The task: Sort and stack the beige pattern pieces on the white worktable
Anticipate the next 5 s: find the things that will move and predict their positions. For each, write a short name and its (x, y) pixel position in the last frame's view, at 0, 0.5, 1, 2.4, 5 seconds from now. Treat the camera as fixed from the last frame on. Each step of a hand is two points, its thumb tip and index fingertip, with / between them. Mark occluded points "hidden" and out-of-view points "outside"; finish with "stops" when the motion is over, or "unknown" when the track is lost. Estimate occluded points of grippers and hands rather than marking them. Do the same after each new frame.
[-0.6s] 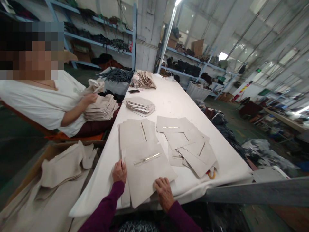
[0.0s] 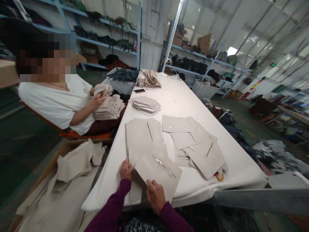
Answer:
beige pattern piece with zipper slit: (158, 172) (155, 176) (150, 172) (150, 172) (147, 160)
right hand: (151, 189)/(147, 186) (143, 178)/(140, 177) (149, 164)/(147, 163) (171, 201)/(166, 187) (195, 117)/(193, 119)

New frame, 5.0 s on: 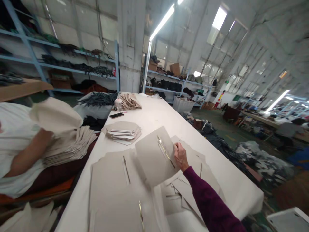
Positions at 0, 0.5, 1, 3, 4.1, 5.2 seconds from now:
beige pattern piece with zipper slit: (155, 156) (159, 191) outside outside hidden hidden
beige pattern piece with zipper slit: (167, 203) (167, 203) (167, 203) (161, 187) outside (126, 209)
right hand: (175, 146)/(174, 149) (169, 166)/(167, 172) (156, 223)/(158, 231) (156, 214)/(150, 206) (158, 216)/(160, 217) (169, 167)/(169, 162)

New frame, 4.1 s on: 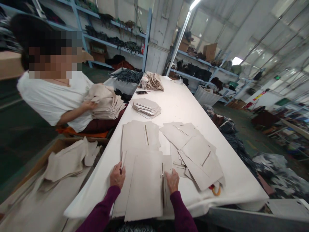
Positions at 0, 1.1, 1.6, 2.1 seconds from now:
beige pattern piece with zipper slit: (147, 184) (144, 159) stops
right hand: (167, 172)/(168, 172) (181, 144)/(181, 141) (181, 133)/(184, 129) (179, 130)/(180, 130)

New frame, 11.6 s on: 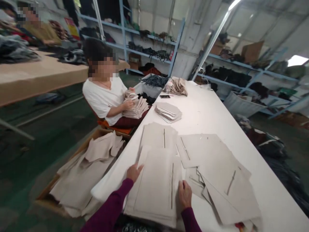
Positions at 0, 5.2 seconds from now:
right hand: (181, 181)/(180, 188) (132, 227)/(127, 230)

